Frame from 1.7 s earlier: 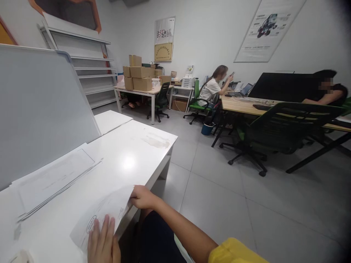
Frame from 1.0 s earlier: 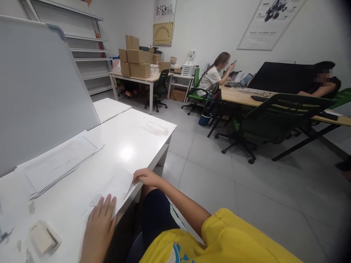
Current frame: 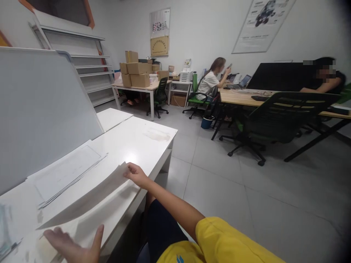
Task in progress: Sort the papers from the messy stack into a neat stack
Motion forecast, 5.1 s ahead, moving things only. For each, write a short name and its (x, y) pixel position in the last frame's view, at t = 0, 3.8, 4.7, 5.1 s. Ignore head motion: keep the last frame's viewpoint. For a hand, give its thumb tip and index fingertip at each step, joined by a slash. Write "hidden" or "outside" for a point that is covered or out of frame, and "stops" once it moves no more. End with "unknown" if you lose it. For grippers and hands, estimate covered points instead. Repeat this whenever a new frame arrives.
white papers with oval stamp: (88, 199) (121, 209) (122, 203) (112, 200)
right hand: (122, 174)/(123, 171) (142, 201)/(136, 188) (135, 192)/(138, 186) (131, 187)/(131, 182)

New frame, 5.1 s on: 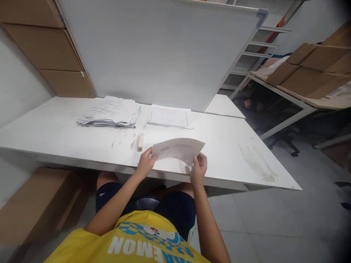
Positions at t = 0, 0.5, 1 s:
white papers with oval stamp: (178, 149) (159, 165) (161, 161)
left hand: (158, 156)/(160, 150) (137, 160)/(133, 152) (137, 153)/(144, 148)
right hand: (194, 156)/(195, 155) (180, 164)/(178, 164) (180, 163)/(179, 163)

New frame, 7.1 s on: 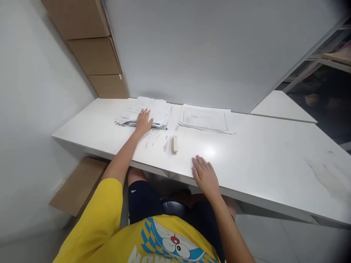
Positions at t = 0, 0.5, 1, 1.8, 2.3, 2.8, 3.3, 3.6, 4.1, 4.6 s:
white printed forms with text: (148, 110) (150, 111) (165, 153) (186, 169) (189, 177) (197, 183) (216, 180) (223, 176) (216, 171) (230, 152)
white papers with printed table: hidden hidden hidden hidden (156, 167) (158, 168) (140, 147) stops
left hand: (153, 121)/(151, 113) (150, 120)/(151, 120) (168, 170)/(170, 171) (157, 174)/(159, 174) (160, 177)/(156, 177) (149, 171)/(150, 173) (141, 153)/(129, 143) (193, 166)/(180, 142) (191, 164)/(175, 143) (194, 154)/(186, 138)
right hand: (194, 169)/(192, 160) (195, 169)/(193, 160) (184, 169)/(176, 167) (209, 178)/(208, 181) (210, 186)/(211, 189) (217, 193)/(222, 197) (234, 192)/(235, 189) (253, 191)/(257, 189) (233, 175)/(235, 173) (240, 165)/(250, 160)

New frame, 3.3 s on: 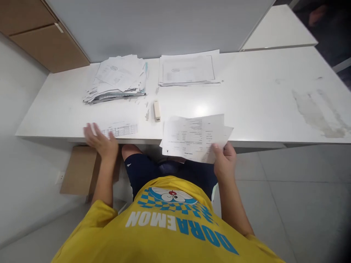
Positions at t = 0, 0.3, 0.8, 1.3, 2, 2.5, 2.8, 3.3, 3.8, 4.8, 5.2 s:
white printed forms with text: (195, 138) (197, 133) (193, 129) (205, 105) (190, 113) (173, 134) (180, 130) (182, 130) (216, 100) (185, 70) (185, 70)
white papers with printed table: (116, 124) (118, 123) (118, 123) (118, 123) (118, 123) (118, 123) (118, 123) (118, 123) (118, 123) (118, 123) (107, 134)
left hand: (116, 131)/(98, 123) (172, 130)/(156, 108) (170, 128)/(151, 110) (171, 117)/(160, 101) (166, 121)/(163, 120) (145, 131)/(149, 125) (153, 125)/(157, 115) (151, 126)/(160, 118) (151, 125)/(158, 114) (155, 127)/(159, 115) (113, 151)/(118, 138)
right hand: (213, 143)/(215, 140) (228, 139)/(232, 136) (212, 128)/(215, 125) (219, 116)/(229, 108) (215, 120)/(214, 119) (195, 137)/(195, 129) (204, 133)/(201, 126) (204, 134)/(201, 131) (238, 114)/(241, 111) (231, 105)/(227, 101) unknown

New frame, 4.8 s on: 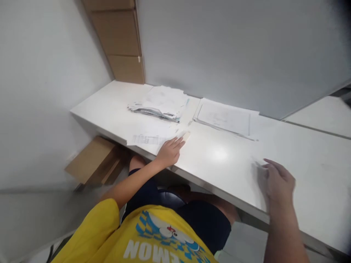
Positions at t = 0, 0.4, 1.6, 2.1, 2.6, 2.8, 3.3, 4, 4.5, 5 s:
white papers with printed table: (147, 135) (135, 138) (221, 176) (226, 167) (232, 170) (229, 172) (218, 162) (220, 158) (220, 159) (225, 113)
small cream stapler: (185, 137) (189, 137) (189, 137) (189, 137) (189, 137) (189, 137) (193, 140) (192, 137) (191, 138) (189, 145)
left hand: (179, 152)/(187, 143) (133, 155)/(142, 146) (185, 154)/(186, 141) (199, 155)/(196, 148) (201, 158)/(200, 156) (193, 154)/(191, 158) (193, 142)/(195, 130) (189, 145)/(203, 142) (187, 147)/(201, 142) (187, 147)/(198, 141)

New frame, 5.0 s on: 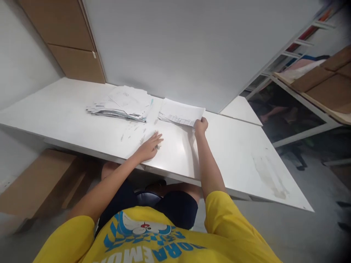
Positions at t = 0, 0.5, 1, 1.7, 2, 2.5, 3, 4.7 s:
white papers with printed table: (182, 113) (178, 115) (180, 117) (179, 112) (181, 112) (183, 115) (182, 113) (188, 120)
white papers with oval stamp: (124, 99) (124, 99) (124, 99) (124, 99) (124, 99) (124, 99) (124, 99) (186, 176)
left hand: (155, 147)/(164, 140) (154, 148)/(165, 144) (156, 149)/(166, 144) (167, 116)/(165, 106) (169, 118)/(167, 110) (168, 116)/(169, 108) (170, 118)/(169, 110) (166, 164)/(167, 148)
right hand: (197, 121)/(196, 119) (184, 124)/(187, 119) (192, 126)/(191, 122) (190, 120)/(192, 118) (192, 121)/(192, 118) (196, 121)/(194, 117) (195, 119)/(195, 117) (206, 178)/(204, 175)

